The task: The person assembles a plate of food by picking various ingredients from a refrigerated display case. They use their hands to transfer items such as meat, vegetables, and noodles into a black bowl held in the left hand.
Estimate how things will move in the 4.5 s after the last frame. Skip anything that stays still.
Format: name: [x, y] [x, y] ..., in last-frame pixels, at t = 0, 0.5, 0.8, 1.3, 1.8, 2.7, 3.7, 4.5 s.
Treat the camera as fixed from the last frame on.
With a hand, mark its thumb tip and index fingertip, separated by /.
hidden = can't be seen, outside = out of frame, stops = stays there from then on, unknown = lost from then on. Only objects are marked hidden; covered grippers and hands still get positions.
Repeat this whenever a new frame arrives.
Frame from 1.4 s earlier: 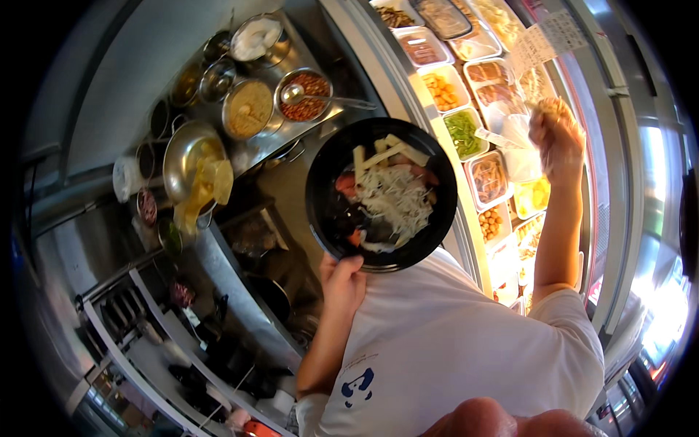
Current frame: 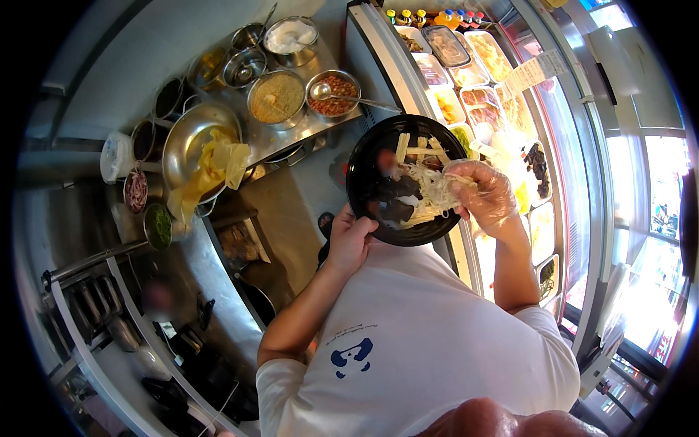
black bowl: [407, 180] [404, 179] [389, 173] [379, 183] [379, 182] [411, 175] [394, 187] [395, 183]
handful of pale shredded food: [435, 188] [438, 166] stops
white plastic bag: [514, 158] [514, 158] [514, 158] [514, 158] [501, 158] [512, 220] [518, 216] [518, 216]
left hand: [373, 225]/[373, 201] [367, 222]/[368, 197] [361, 220]/[360, 194] [350, 228]/[344, 201] [365, 229]/[355, 203] [391, 216]/[386, 190] [385, 232]/[373, 206] [388, 228]/[377, 202]
right hand: [453, 189]/[447, 174] [438, 195]/[429, 176] [431, 196]/[428, 168] [489, 150]/[493, 144] [511, 164]/[512, 164] [522, 179]/[531, 175] [484, 153]/[490, 148] [490, 135]/[493, 133]

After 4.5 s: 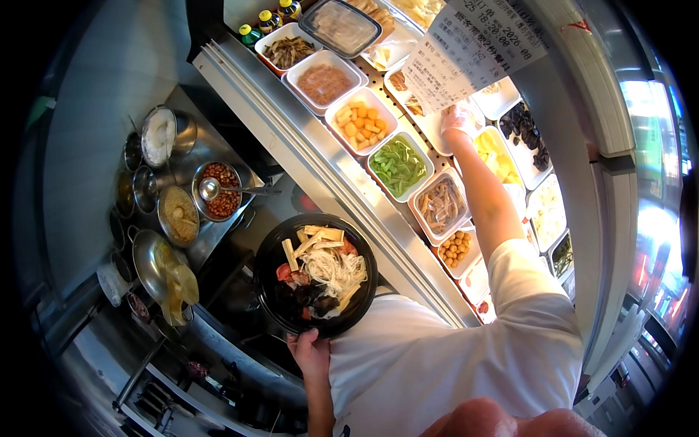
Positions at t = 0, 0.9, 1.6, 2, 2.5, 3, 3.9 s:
black bowl: [315, 274] [312, 280] [327, 260] [324, 268] [306, 282] [305, 289] [372, 267]
bunch of flat yellow noodle strips: hidden hidden [459, 164] [316, 282] [288, 325] [269, 381] [376, 263]
left hand: [314, 335]/[300, 307] [311, 337]/[297, 312] [317, 312]/[309, 290] [308, 311]/[298, 299] [295, 320]/[288, 308] [294, 322]/[290, 306] [342, 282]/[345, 273]
right hand: [444, 111]/[449, 105] [437, 123]/[440, 116] [467, 153]/[456, 152] [360, 285]/[347, 257] [324, 337]/[313, 333] [320, 401]/[302, 398] [343, 289]/[339, 276]

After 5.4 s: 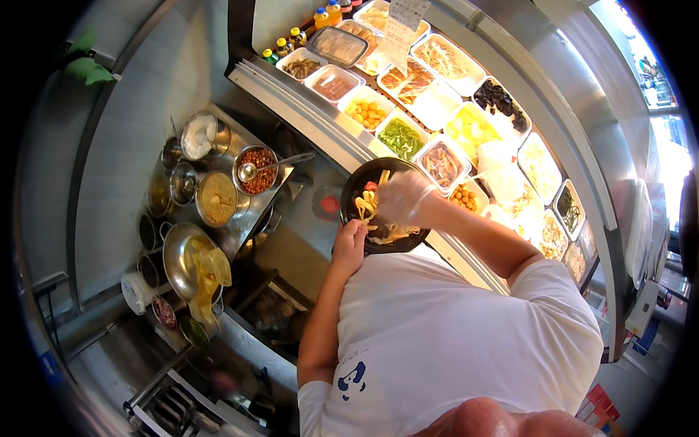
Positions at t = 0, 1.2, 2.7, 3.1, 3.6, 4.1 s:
black bowl: [387, 205] [374, 205] [364, 228] [371, 227] [359, 218] [359, 218]
bunch of flat yellow noodle strips: [377, 205] [373, 201] [368, 215] [366, 224] [380, 208] [361, 225]
left hand: [366, 228]/[364, 227] [347, 231]/[348, 223] [332, 245]/[333, 229] [339, 245]/[331, 223] [330, 237]/[329, 221] [330, 238]/[327, 221]
right hand: [389, 206]/[393, 205] [393, 188]/[385, 166] [387, 223]/[366, 212] [356, 233]/[339, 223] [377, 217]/[346, 205] [378, 217]/[347, 189]

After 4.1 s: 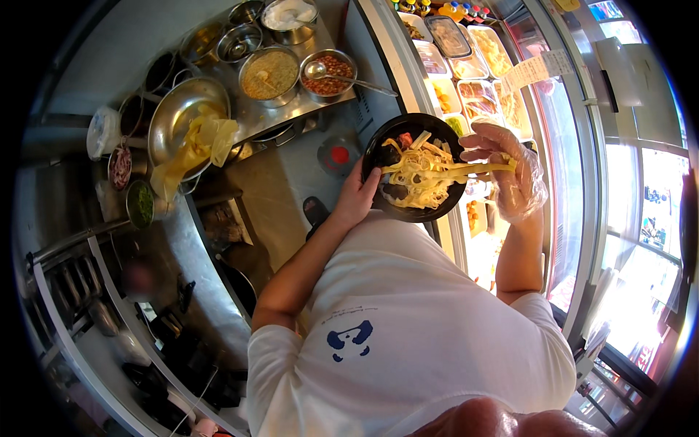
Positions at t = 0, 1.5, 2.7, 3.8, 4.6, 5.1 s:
black bowl: [415, 168] [376, 151] [395, 165] [363, 145] [368, 136] [372, 145]
bunch of flat yellow noodle strips: [431, 170] [384, 151] stops
left hand: [378, 169]/[380, 154] [341, 169]/[339, 157] [361, 182]/[358, 170] [320, 150]/[324, 148] [325, 164]/[329, 140] [333, 155]/[334, 141]
right hand: [493, 163]/[479, 128] [476, 136]/[480, 134] [479, 153]/[478, 153] [478, 213]/[483, 212] stops

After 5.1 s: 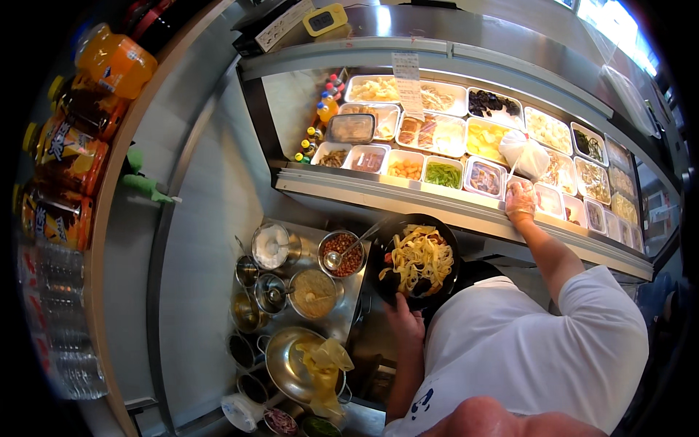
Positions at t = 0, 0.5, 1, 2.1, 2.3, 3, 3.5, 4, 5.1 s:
black bowl: [414, 262] [402, 278] [384, 324] [371, 317] [377, 302] [417, 249] [442, 151] [416, 125] [413, 127]
left hand: [403, 296]/[394, 287] [399, 311]/[388, 304] [405, 345]/[390, 348] [390, 343]/[372, 344] [389, 333]/[372, 332] [398, 297]/[399, 279] [441, 352]/[439, 354] [444, 344]/[446, 344] [414, 283]/[401, 276]
right hand: [511, 193]/[512, 188] [480, 210]/[479, 201] [370, 237]/[370, 224] [382, 259]/[384, 262] [402, 267]/[405, 266] [451, 233]/[440, 231] [476, 154]/[468, 150] [436, 132]/[433, 131] [407, 203]/[403, 201]

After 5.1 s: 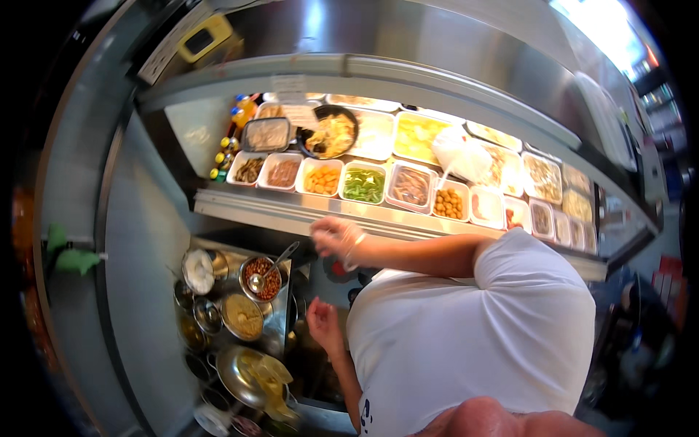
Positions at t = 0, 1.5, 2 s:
left hand: [334, 307]/[321, 299] [323, 273]/[319, 270] [339, 297]/[340, 306]
right hand: [318, 233]/[315, 227] [310, 275]/[305, 258] [332, 305]/[329, 301]

